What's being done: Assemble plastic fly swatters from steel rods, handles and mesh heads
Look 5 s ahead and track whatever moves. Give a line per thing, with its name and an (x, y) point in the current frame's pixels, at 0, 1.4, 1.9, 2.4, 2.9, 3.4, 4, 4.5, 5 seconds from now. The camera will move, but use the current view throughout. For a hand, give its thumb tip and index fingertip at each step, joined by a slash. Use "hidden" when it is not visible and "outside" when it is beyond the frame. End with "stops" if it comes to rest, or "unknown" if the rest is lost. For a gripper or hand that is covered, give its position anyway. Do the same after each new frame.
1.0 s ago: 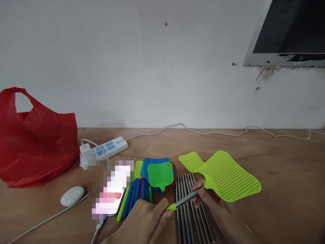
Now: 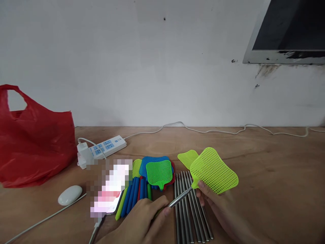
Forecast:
lime green mesh swatter head: (213, 171) (193, 174) (185, 170) (155, 175) stops
steel rod: (175, 202) (169, 191) (166, 186) (166, 186) (172, 196) (177, 203) (176, 207) (179, 203) (187, 194)
lime green handle: hidden hidden hidden hidden (155, 208) hidden hidden hidden (164, 219)
left hand: (169, 208)/(166, 220) (165, 200)/(158, 217) (163, 195)/(156, 212) (166, 194)/(157, 213) (167, 205)/(171, 211) (174, 210)/(162, 227) (171, 208)/(156, 230) (175, 212)/(164, 230) (185, 198)/(167, 222)
right hand: (197, 182)/(197, 188) (201, 169)/(202, 174) (194, 173)/(196, 169) (189, 170)/(184, 176) (183, 187)/(179, 189) (186, 195)/(183, 199) (185, 199)/(182, 203) (186, 196)/(180, 197) (195, 180)/(191, 187)

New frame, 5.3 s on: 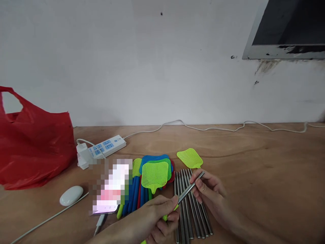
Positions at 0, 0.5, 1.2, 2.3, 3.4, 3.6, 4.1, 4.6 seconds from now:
steel rod: (186, 192) (183, 193) (194, 169) (189, 168) (187, 174) (182, 186) (182, 187) (182, 183)
lime green handle: (164, 218) (169, 196) (155, 198) (164, 220) (155, 215) (154, 219) stops
left hand: (182, 197)/(168, 223) (165, 200)/(166, 202) (159, 196)/(151, 221) (168, 217)/(169, 215) (157, 198)/(157, 204) (156, 191)/(157, 182) (159, 198)/(156, 213) (159, 198)/(157, 215)
right hand: (195, 179)/(191, 185) (186, 195)/(188, 199) (206, 174)/(202, 177) (195, 174)/(194, 180) (200, 176)/(195, 178) (195, 184)/(192, 186) (196, 179)/(194, 180) (203, 166)/(202, 166)

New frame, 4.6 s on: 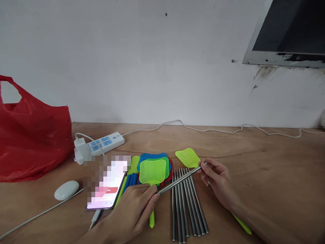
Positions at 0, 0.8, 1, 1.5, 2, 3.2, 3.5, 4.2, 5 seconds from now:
steel rod: (180, 180) (177, 187) (180, 186) (217, 191) (208, 196) (202, 200) stops
lime green mesh swatter head: (188, 157) (188, 157) (188, 157) (188, 157) (188, 157) (192, 156) (188, 157) (189, 147) (216, 152)
steel rod: (209, 182) (209, 182) (209, 182) (209, 182) hidden (204, 176) (202, 176) (203, 172) (189, 176)
lime green handle: (242, 224) (242, 224) (242, 224) (242, 224) (242, 224) (227, 220) (227, 219) (221, 207) (169, 200)
left hand: (157, 194)/(154, 211) (161, 199)/(157, 213) (165, 203)/(161, 215) (163, 205)/(161, 212) (166, 214)/(168, 219) (169, 225)/(176, 224) (169, 227)/(177, 224) (168, 221)/(177, 220) (167, 206)/(158, 218)
right hand: (202, 164)/(200, 164) (198, 172)/(196, 175) (201, 168)/(192, 174) (209, 153)/(205, 162) (195, 171)/(192, 165) (203, 176)/(202, 175) (200, 175)/(198, 173) (195, 164)/(197, 160) (199, 165)/(193, 167)

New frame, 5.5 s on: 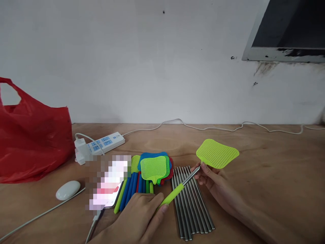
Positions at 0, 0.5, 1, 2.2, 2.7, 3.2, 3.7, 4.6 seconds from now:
lime green mesh swatter head: (217, 154) (217, 152) (210, 162) (211, 159) (217, 154) (223, 149) (211, 165) (194, 171)
steel rod: (190, 177) (190, 178) (177, 194) (177, 188) (179, 186) (182, 181) (176, 192) (173, 192)
lime green handle: (170, 197) (169, 200) (159, 209) (157, 206) (158, 204) (156, 205) (160, 206) hidden
left hand: (167, 205)/(162, 219) (167, 207)/(160, 223) (167, 207)/(166, 212) (168, 201)/(165, 213) (165, 202)/(163, 213) (164, 203)/(167, 207) (165, 206)/(166, 212) (176, 193)/(168, 209)
right hand: (201, 163)/(196, 168) (203, 162)/(196, 165) (194, 177)/(189, 182) (199, 168)/(198, 171) (199, 168)/(197, 171) (212, 154)/(206, 159) (194, 177)/(186, 182) (196, 175)/(199, 187)

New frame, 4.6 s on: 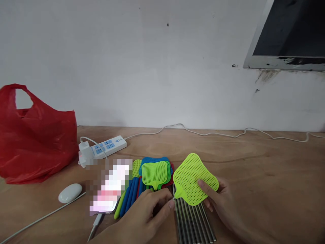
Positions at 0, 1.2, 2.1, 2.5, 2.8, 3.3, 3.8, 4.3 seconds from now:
lime green mesh swatter head: (195, 178) (201, 175) (220, 156) (196, 174) (180, 168) (166, 169) stops
steel rod: (173, 199) (179, 194) (156, 214) (154, 200) (153, 189) (146, 192) (151, 196) (160, 193)
lime green handle: hidden hidden hidden hidden (134, 230) (134, 234) (153, 225) (177, 223)
left hand: (176, 201)/(168, 217) (189, 195)/(179, 214) (162, 211)/(149, 231) (165, 186)/(158, 205) (161, 176)/(149, 200) (156, 179)/(141, 200) (158, 175)/(156, 182) (158, 175)/(161, 184)
right hand: (196, 182)/(200, 195) (206, 172)/(210, 185) (219, 159)/(218, 158) (196, 163)/(193, 166) (184, 165)/(181, 170) (181, 158)/(184, 175) (188, 172)/(184, 185) (188, 175)/(183, 194)

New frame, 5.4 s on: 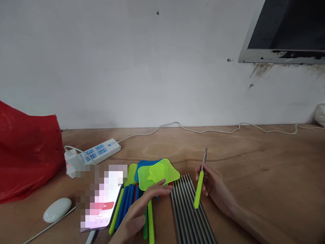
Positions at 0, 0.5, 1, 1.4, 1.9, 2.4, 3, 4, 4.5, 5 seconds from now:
steel rod: (204, 162) (203, 166) (201, 168) (202, 174) (199, 190) (215, 191) (210, 198) stops
lime green handle: (199, 190) (204, 197) (203, 200) (183, 198) (169, 206) (168, 203) (186, 208) (163, 215) (157, 232) (155, 233)
left hand: (153, 217)/(163, 214) (143, 213)/(122, 236) (150, 219)/(164, 202) (157, 212)/(164, 212) (162, 212)/(161, 221) (154, 213)/(159, 215) (167, 221)/(160, 241) (166, 230)/(168, 237) (166, 228)/(164, 235) (165, 226)/(160, 235)
right hand: (201, 163)/(196, 172) (201, 166)/(195, 169) (200, 169)/(194, 174) (198, 175)/(192, 178) (194, 195)/(188, 195) (199, 169)/(202, 183) (190, 184)/(189, 189) (190, 182)/(187, 188) (201, 170)/(194, 184) (198, 172)/(194, 182)

